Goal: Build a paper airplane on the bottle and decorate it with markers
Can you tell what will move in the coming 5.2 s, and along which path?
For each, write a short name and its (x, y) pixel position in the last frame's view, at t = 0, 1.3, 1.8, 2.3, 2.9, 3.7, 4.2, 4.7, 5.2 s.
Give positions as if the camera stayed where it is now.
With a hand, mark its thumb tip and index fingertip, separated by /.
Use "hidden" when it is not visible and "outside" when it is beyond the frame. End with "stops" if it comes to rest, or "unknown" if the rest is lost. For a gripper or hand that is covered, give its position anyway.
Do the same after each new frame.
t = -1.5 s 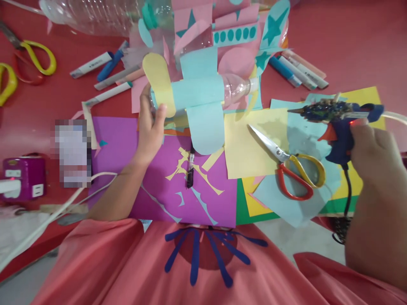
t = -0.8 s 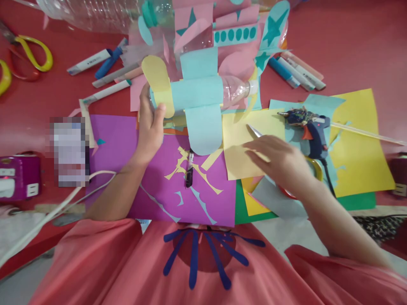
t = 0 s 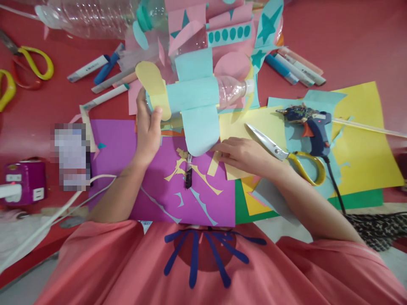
bottle airplane with blue wings: (196, 92) (212, 101) stops
yellow paper strip: (214, 164) (252, 94) (209, 105) (210, 109) (215, 106) (215, 105) (215, 106) (211, 108) (211, 108)
left hand: (161, 111)/(152, 87) (176, 130)/(164, 110) (188, 134)/(192, 120) (193, 139)/(196, 115) (194, 140)/(199, 115) (193, 140)/(198, 114) (194, 140)/(196, 114) (193, 138)/(195, 115) (200, 138)/(203, 113)
right hand: (216, 157)/(212, 157) (251, 100)/(267, 97) (219, 103)/(221, 107) (215, 105)/(217, 112) (236, 98)/(233, 96) (240, 99)/(234, 100) (239, 95)/(232, 87) (215, 105)/(224, 91) (206, 107)/(220, 87)

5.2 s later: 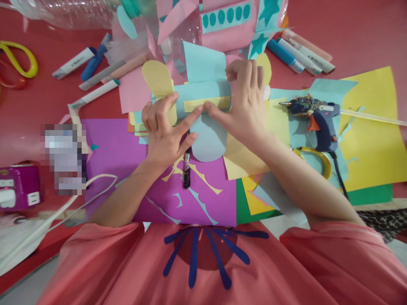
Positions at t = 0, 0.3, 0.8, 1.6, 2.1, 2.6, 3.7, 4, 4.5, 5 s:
bottle airplane with blue wings: (206, 97) (206, 96) (205, 94) (206, 96) (206, 95) (206, 96) (206, 96) (207, 93) (208, 83) (209, 88)
white marker with teal end: (96, 92) (96, 92) (96, 92) (96, 92) (96, 92) (96, 92) (96, 92) (96, 92) (109, 98) (201, 137)
left hand: (196, 136)/(199, 108) (190, 132)/(194, 108) (182, 130)/(187, 104) (198, 137)/(196, 106) (188, 135)/(191, 106) (190, 132)/(189, 106) (191, 131)/(192, 112) (175, 131)/(184, 111) (118, 87)/(108, 98) (193, 144)/(196, 132)
right hand: (202, 102)/(217, 79) (207, 102)/(217, 80) (219, 101)/(224, 85) (204, 101)/(216, 83) (214, 103)/(225, 84) (218, 103)/(229, 85) (230, 107)/(228, 82) (231, 113)/(223, 83) (237, 104)/(230, 72) (216, 151)/(213, 128)

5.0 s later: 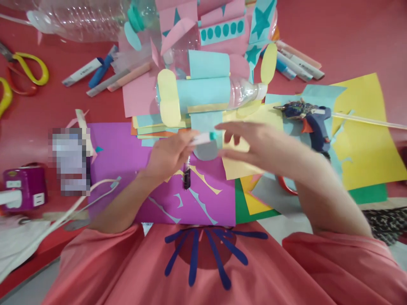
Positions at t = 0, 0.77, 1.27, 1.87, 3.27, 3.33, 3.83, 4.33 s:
bottle airplane with blue wings: (207, 93) (207, 93) (207, 93) (207, 93) (208, 95) (208, 96) (204, 99) (202, 103)
white marker with teal end: (200, 139) (235, 171) (240, 161) (240, 159) (251, 131) (250, 130) (241, 138) (236, 136)
left hand: (193, 145)/(196, 135) (218, 175)/(218, 173) (222, 171)/(221, 172) (217, 174)/(219, 167) (195, 150)/(204, 145) (195, 151)/(205, 147) (189, 156)/(202, 156) (196, 156)/(202, 157)
right hand: (215, 151)/(212, 131) (218, 170)/(194, 165) (235, 149)/(213, 162) (249, 137)/(220, 156) (244, 116)/(236, 134) (248, 113)/(236, 132) (255, 119)/(219, 128) (243, 122)/(214, 125)

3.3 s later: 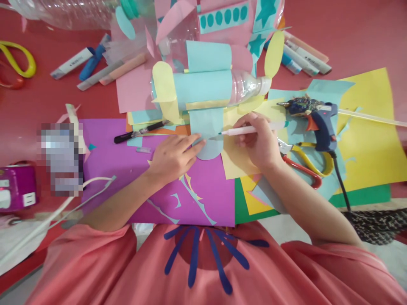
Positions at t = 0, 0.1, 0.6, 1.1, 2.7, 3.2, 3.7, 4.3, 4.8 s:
bottle airplane with blue wings: (207, 89) (207, 90) (203, 93) (201, 98) (206, 101) stops
white marker with teal end: (253, 129) (253, 128) (244, 137) (239, 135) hidden (248, 131) (245, 138) (213, 123) (257, 129)
left hand: (193, 148)/(203, 143) (193, 150)/(203, 146) (187, 155)/(200, 156) (194, 155)/(200, 156) (198, 159)/(204, 142) (204, 169)/(211, 156) (203, 169)/(208, 157) (202, 167)/(205, 156) (205, 173)/(208, 159)
right hand: (246, 113)/(237, 132) (250, 110)/(237, 130) (258, 116)/(218, 126) (244, 119)/(214, 122) unknown

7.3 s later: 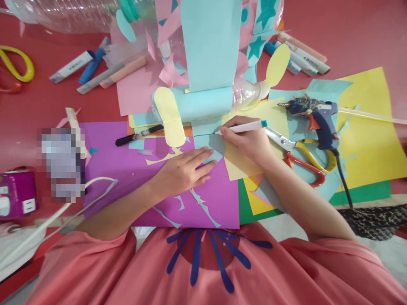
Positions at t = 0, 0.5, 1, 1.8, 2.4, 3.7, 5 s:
white marker with teal end: (242, 128) (250, 126) (261, 128) (252, 137) (255, 137) (246, 148) (228, 171)
left hand: (210, 173)/(213, 164) (210, 172)/(213, 164) (210, 173)/(213, 164) (204, 166)/(210, 162) (204, 165)/(207, 162) (190, 156)/(200, 157) (187, 155)/(199, 154)
right hand: (221, 131)/(221, 136) (229, 130)/(231, 135) (234, 125)/(238, 133) (232, 136)/(232, 138) (234, 135)/(236, 138) (226, 144)/(227, 148) (208, 167)/(208, 169)

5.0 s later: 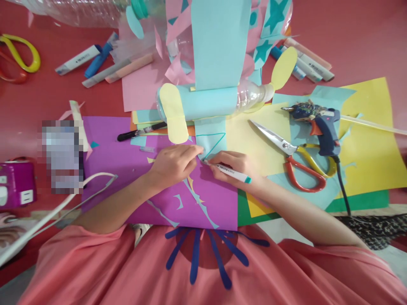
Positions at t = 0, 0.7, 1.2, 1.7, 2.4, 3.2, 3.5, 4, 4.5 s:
white marker with teal end: (229, 172) (243, 136) (240, 133) (236, 132) (234, 134) (233, 145) (233, 148) (230, 158) (240, 143)
right hand: (209, 166)/(208, 169) (221, 134)/(221, 133) (222, 130)/(220, 129) (219, 131)/(218, 129) (218, 133)/(215, 133) (215, 144)/(214, 146) (214, 149)/(213, 152) (210, 162)/(211, 164) (217, 143)/(218, 146)

